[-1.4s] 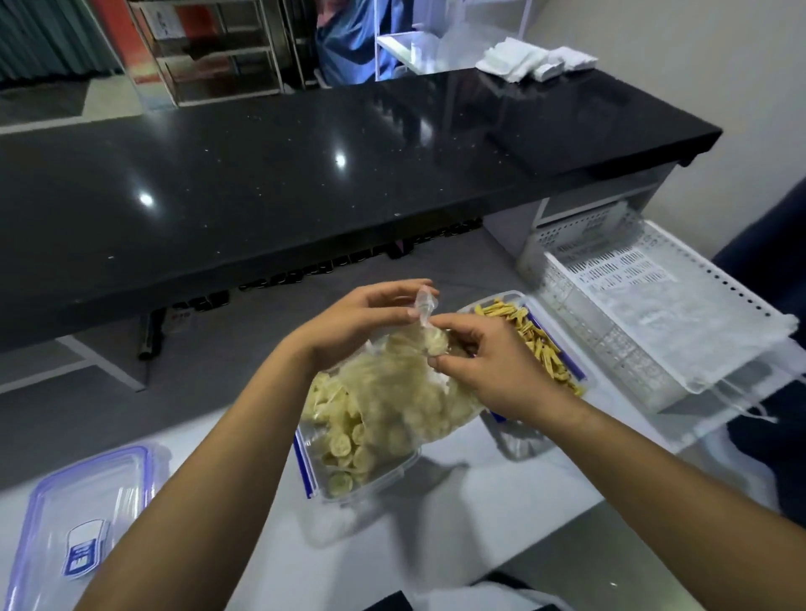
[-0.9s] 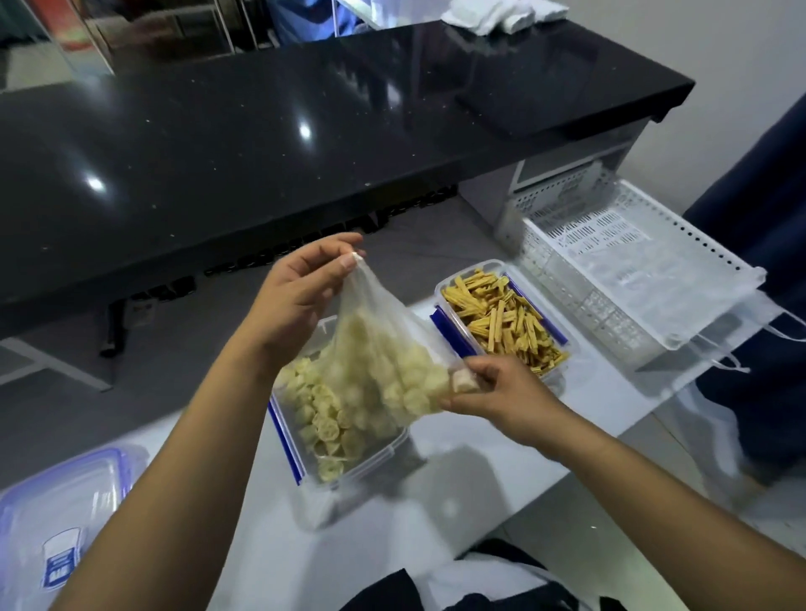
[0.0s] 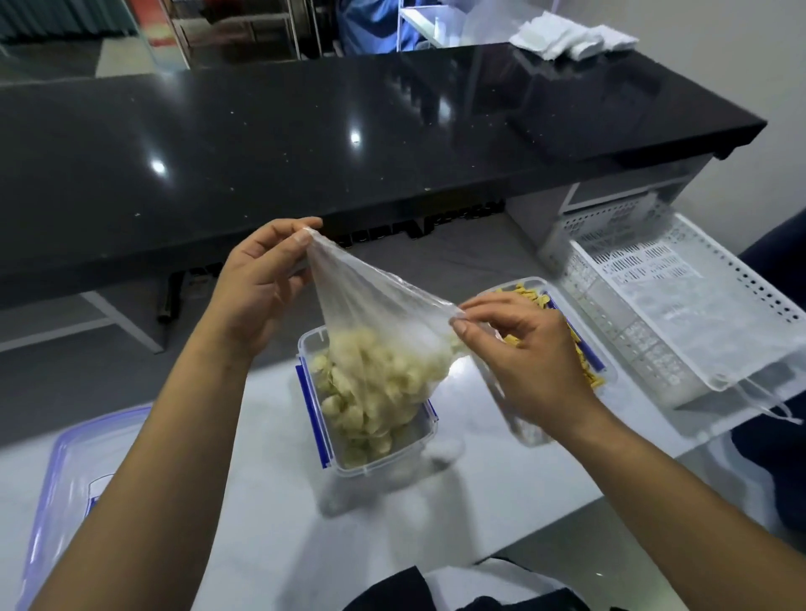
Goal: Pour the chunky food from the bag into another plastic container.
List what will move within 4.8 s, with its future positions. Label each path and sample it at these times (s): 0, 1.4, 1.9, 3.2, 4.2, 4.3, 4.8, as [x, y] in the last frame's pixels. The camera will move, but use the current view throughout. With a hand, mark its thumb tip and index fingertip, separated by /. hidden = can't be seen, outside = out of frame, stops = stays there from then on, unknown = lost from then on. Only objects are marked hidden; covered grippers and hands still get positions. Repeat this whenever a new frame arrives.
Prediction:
clear plastic food bag: [375, 328] [390, 290] [398, 268] [352, 306] [765, 292] [758, 297] [773, 314]
empty translucent plastic bag: [705, 315] [705, 315] [705, 315] [705, 315] hidden hidden [706, 368]
left hand: [309, 239]/[318, 235] [338, 317]/[340, 307] [324, 289]/[326, 283] [305, 278]/[317, 274] [731, 333]/[731, 283] [732, 343]/[726, 300] [677, 281]/[665, 252]
right hand: [457, 325]/[454, 322] [442, 356]/[435, 354] [439, 351]/[436, 349] [418, 338]/[415, 336] outside outside [732, 283]/[719, 252]

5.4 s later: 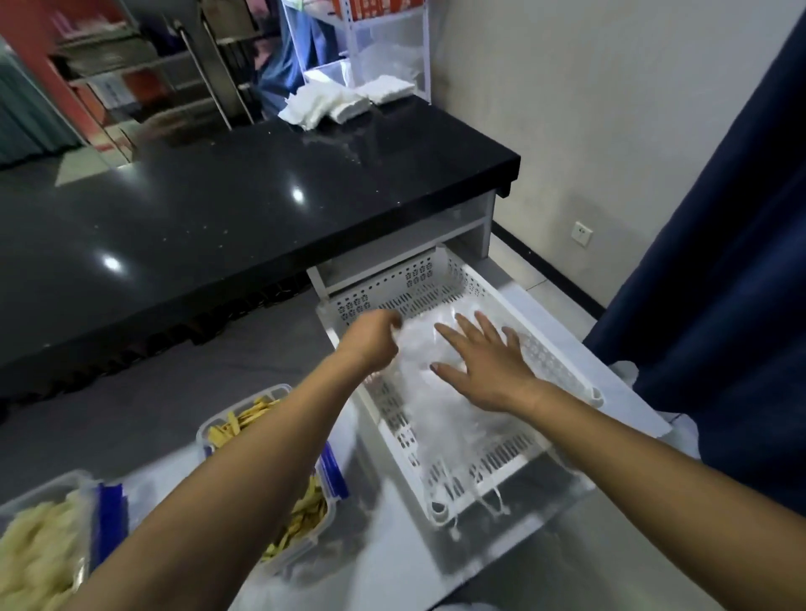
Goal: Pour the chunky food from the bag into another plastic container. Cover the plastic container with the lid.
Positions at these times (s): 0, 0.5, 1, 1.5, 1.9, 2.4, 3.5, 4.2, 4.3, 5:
clear plastic food bag: [447, 391] [430, 367] [421, 377] stops
pale yellow food chunks: [40, 554] [40, 554] [40, 554] [40, 554] [32, 586] outside outside stops
clear container with blue clips (for pale chunks): [50, 544] [50, 544] [50, 544] [50, 544] [47, 582] outside outside stops
clear lid with blue rim: outside outside outside outside outside outside outside outside outside [101, 585]
empty translucent plastic bag: [463, 428] [456, 406] hidden hidden hidden hidden hidden hidden hidden hidden
left hand: [383, 342]/[398, 325] [382, 340]/[377, 302] [187, 538]/[141, 489] outside outside outside outside outside outside outside
right hand: [432, 361]/[439, 318] [396, 405]/[420, 335] [221, 457]/[220, 395] outside/[21, 556] outside/[38, 532] outside outside outside outside [83, 558]/[73, 489]

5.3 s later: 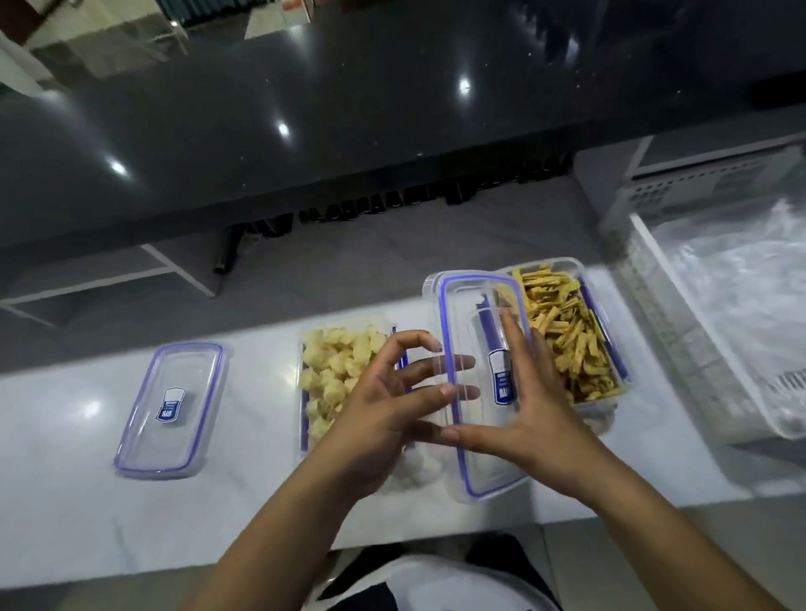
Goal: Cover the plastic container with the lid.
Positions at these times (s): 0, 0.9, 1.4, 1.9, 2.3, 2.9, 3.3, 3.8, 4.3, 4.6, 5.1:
pale yellow food chunks: [338, 375] [333, 387] [336, 386] [331, 385] [327, 387] [326, 391] [330, 393] [326, 392] [329, 404] [319, 386] [328, 390]
clear container with blue clips (for pale chunks): [350, 391] [338, 391] [340, 390] [334, 389] [330, 392] [329, 394] [334, 400] [331, 402] [335, 404] [326, 385] [336, 386]
clear lid with blue rim: [489, 378] [290, 454] [309, 472] [317, 464] [328, 425] [324, 393] [322, 396] [328, 397] [339, 399] [333, 378] [337, 377]
left hand: [452, 390]/[439, 352] [287, 414]/[304, 391] [295, 425]/[307, 391] [292, 423]/[302, 383] [290, 422]/[299, 382] [290, 424]/[298, 376] [294, 431]/[304, 382] [294, 430]/[303, 381] [294, 431]/[296, 385] [291, 420]/[286, 375] [313, 404]/[291, 365]
right hand: [442, 438]/[505, 304] [266, 523]/[294, 412] [277, 529]/[325, 430] [282, 518]/[333, 423] [292, 477]/[347, 382] [293, 441]/[343, 351] [282, 429]/[340, 360] [308, 408]/[344, 365] [321, 371]/[332, 330] [307, 357]/[313, 319] [320, 372]/[311, 338]

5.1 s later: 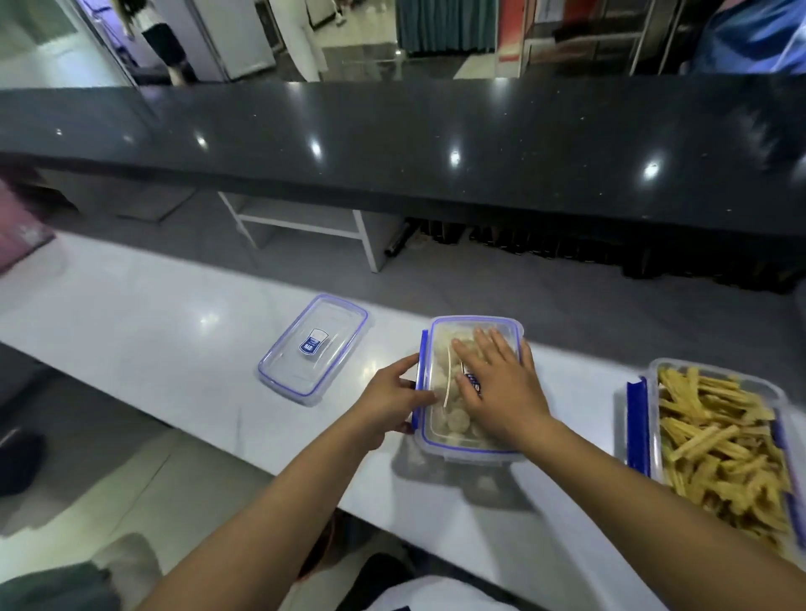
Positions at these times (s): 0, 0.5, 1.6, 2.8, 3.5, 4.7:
pale yellow food chunks: [460, 391] [467, 397] [475, 387] [468, 361] stops
clear container with blue clips (for pale chunks): [469, 391] [473, 396] [474, 391] [468, 366] stops
clear lid with blue rim: [471, 383] [475, 387] [475, 382] [471, 357] stops
clear lid with blue rim: [315, 345] [315, 345] [315, 345] [318, 341] [354, 339] outside
left hand: [439, 396]/[430, 354] [441, 398]/[427, 356] [437, 395]/[424, 354] [326, 391]/[290, 331] [338, 416]/[312, 317] [638, 462]/[627, 433]
right hand: [459, 371]/[455, 339] [483, 368]/[484, 318] [510, 406]/[516, 377] [324, 451]/[335, 409] [352, 364]/[367, 342] outside

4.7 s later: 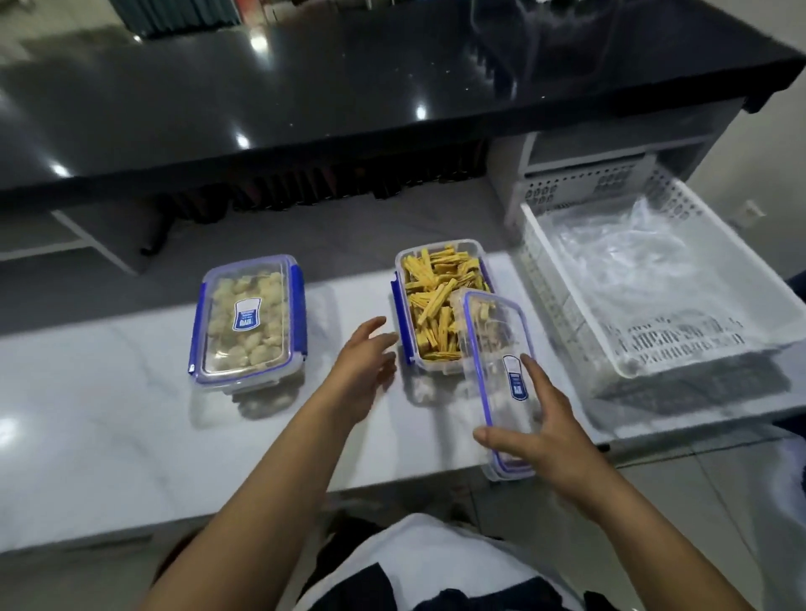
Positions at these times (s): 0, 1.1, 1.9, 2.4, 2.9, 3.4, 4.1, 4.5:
clear container of yellow sticks: [443, 305] [419, 392] [416, 384] [414, 385] [416, 385] [417, 392] [421, 387] [417, 380]
clear lid with blue rim: [504, 380] [410, 410] [437, 465] [437, 461] [408, 431] [391, 392] [386, 391] [388, 372]
left hand: [396, 337]/[390, 320] [385, 460]/[376, 418] [376, 444]/[364, 397] [378, 444]/[361, 397] [376, 443]/[353, 389] [376, 446]/[354, 390] [360, 422]/[347, 370] [378, 400]/[353, 348]
right hand: [474, 438]/[516, 344] [407, 478]/[447, 362] [454, 559]/[474, 412] [454, 553]/[474, 407] [416, 517]/[447, 389] [391, 464]/[427, 355] [383, 383]/[388, 329] [388, 372]/[393, 325]

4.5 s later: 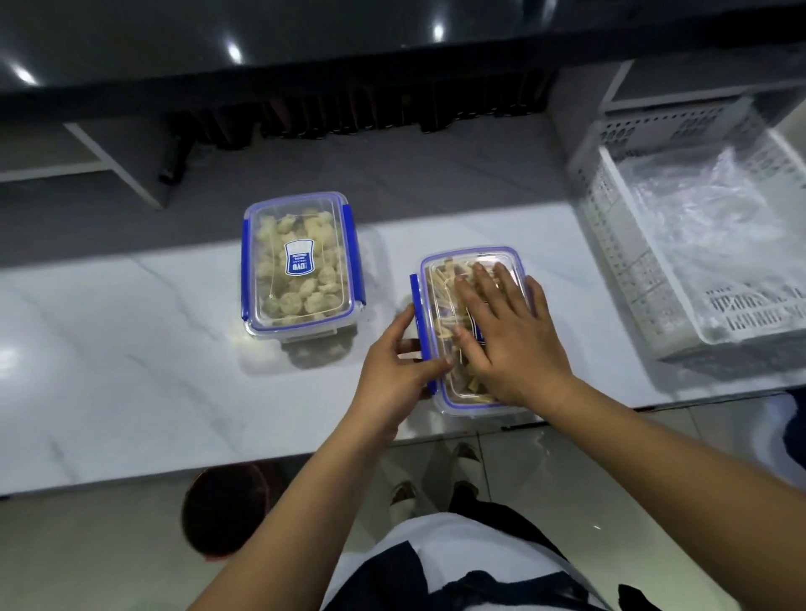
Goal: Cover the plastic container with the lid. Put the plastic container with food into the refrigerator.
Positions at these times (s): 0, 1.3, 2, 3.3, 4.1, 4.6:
clear container of yellow sticks: [475, 334] [484, 320] [482, 310] [710, 562] outside hidden
clear lid with blue rim: [477, 329] [483, 312] [481, 303] [728, 554] outside hidden
left hand: [452, 355]/[421, 299] [448, 336]/[419, 283] [442, 345]/[429, 314] [616, 519]/[635, 461] outside outside
right hand: [460, 327]/[462, 277] [524, 326]/[526, 293] [524, 331]/[520, 315] outside outside unknown

